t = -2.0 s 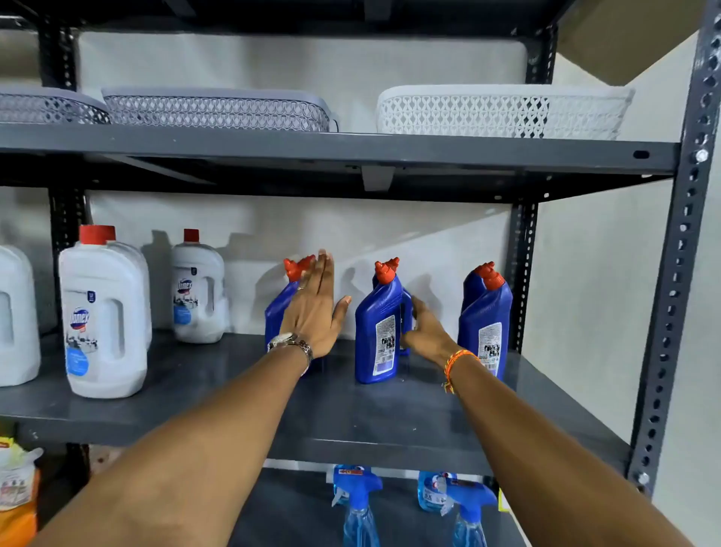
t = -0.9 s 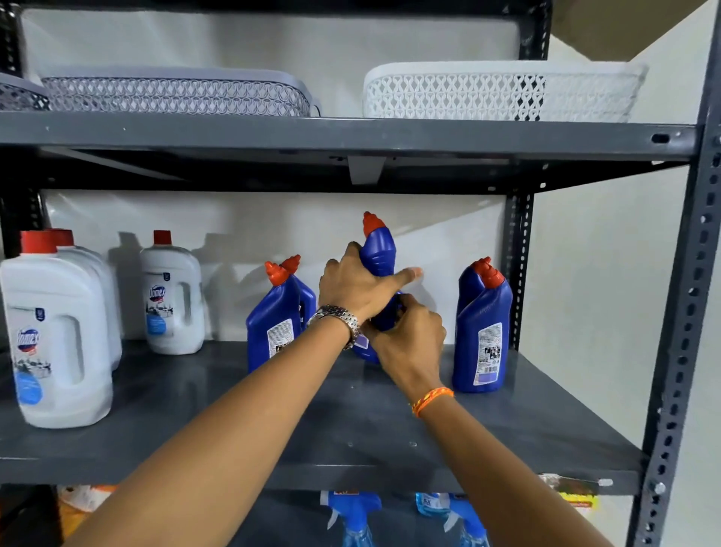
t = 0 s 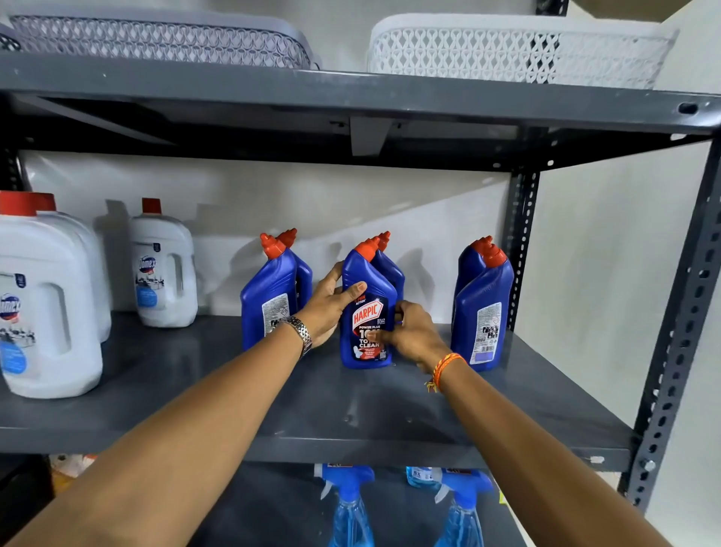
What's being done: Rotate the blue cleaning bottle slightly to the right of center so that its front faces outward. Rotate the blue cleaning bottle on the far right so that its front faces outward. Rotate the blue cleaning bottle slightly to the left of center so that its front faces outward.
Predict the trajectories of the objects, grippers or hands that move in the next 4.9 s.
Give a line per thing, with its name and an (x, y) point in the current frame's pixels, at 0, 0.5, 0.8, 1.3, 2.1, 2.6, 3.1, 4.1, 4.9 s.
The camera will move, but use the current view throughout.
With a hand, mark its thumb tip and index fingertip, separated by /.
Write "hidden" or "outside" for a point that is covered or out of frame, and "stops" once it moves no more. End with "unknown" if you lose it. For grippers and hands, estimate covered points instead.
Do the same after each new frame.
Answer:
blue Harpic bottle with red cap: (481, 315) (481, 315) (482, 314) (484, 311) (499, 299) (495, 316) stops
blue Harpic bottle with red cap: (268, 302) (268, 302) (268, 302) (268, 302) (268, 302) (268, 302) (268, 302) (271, 301) (261, 285)
left hand: (367, 288)/(365, 266) (363, 275)/(344, 249) (451, 292)/(427, 273) (479, 295)/(465, 283) (514, 265)/(500, 259) (505, 290)/(493, 280) (286, 288)/(286, 273) (262, 299)/(257, 281) (263, 253)/(267, 234)
right hand: (368, 338)/(382, 314) (452, 317)/(482, 293) (489, 355)/(512, 315) (485, 342)/(496, 322) (480, 336)/(488, 309) (473, 351)/(488, 325) (435, 331)/(477, 278) (273, 340)/(286, 314) (260, 332)/(280, 294)

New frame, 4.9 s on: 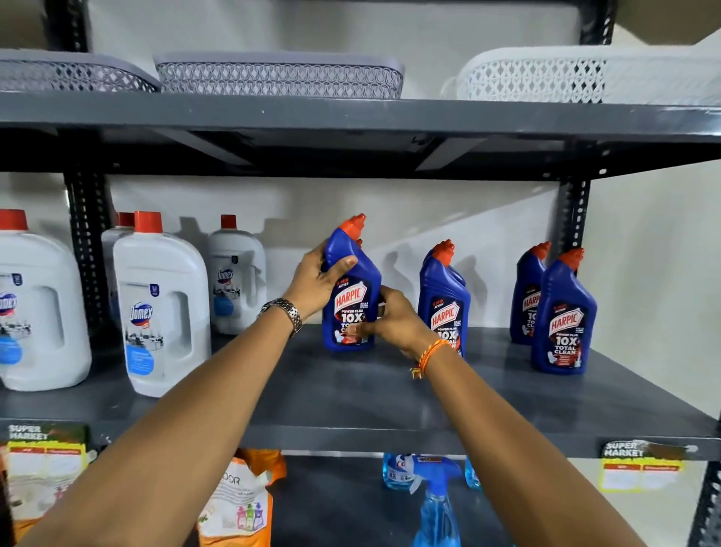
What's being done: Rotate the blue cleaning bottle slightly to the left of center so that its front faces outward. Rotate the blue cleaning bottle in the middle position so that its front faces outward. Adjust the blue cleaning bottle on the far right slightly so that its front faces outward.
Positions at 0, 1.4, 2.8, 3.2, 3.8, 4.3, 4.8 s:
blue Harpic bottle with red cap: (444, 307) (444, 307) (454, 313) (470, 327) (476, 334) stops
blue Harpic bottle with red cap: (564, 318) (564, 318) (564, 318) (564, 318) (564, 318) (567, 316) (581, 327)
blue Harpic bottle with red cap: (350, 291) (349, 329) stops
left hand: (357, 261)/(355, 243) (326, 375)/(325, 364) (441, 348)/(432, 331) (453, 366)/(442, 344) (468, 367)/(451, 334) (562, 358)/(545, 338) (576, 367)/(551, 346)
right hand: (350, 335)/(361, 299) (352, 384)/(365, 358) (465, 345)/(465, 328) (482, 361)/(481, 344) (532, 358)/(531, 335) (572, 344)/(571, 331) (599, 349)/(593, 338)

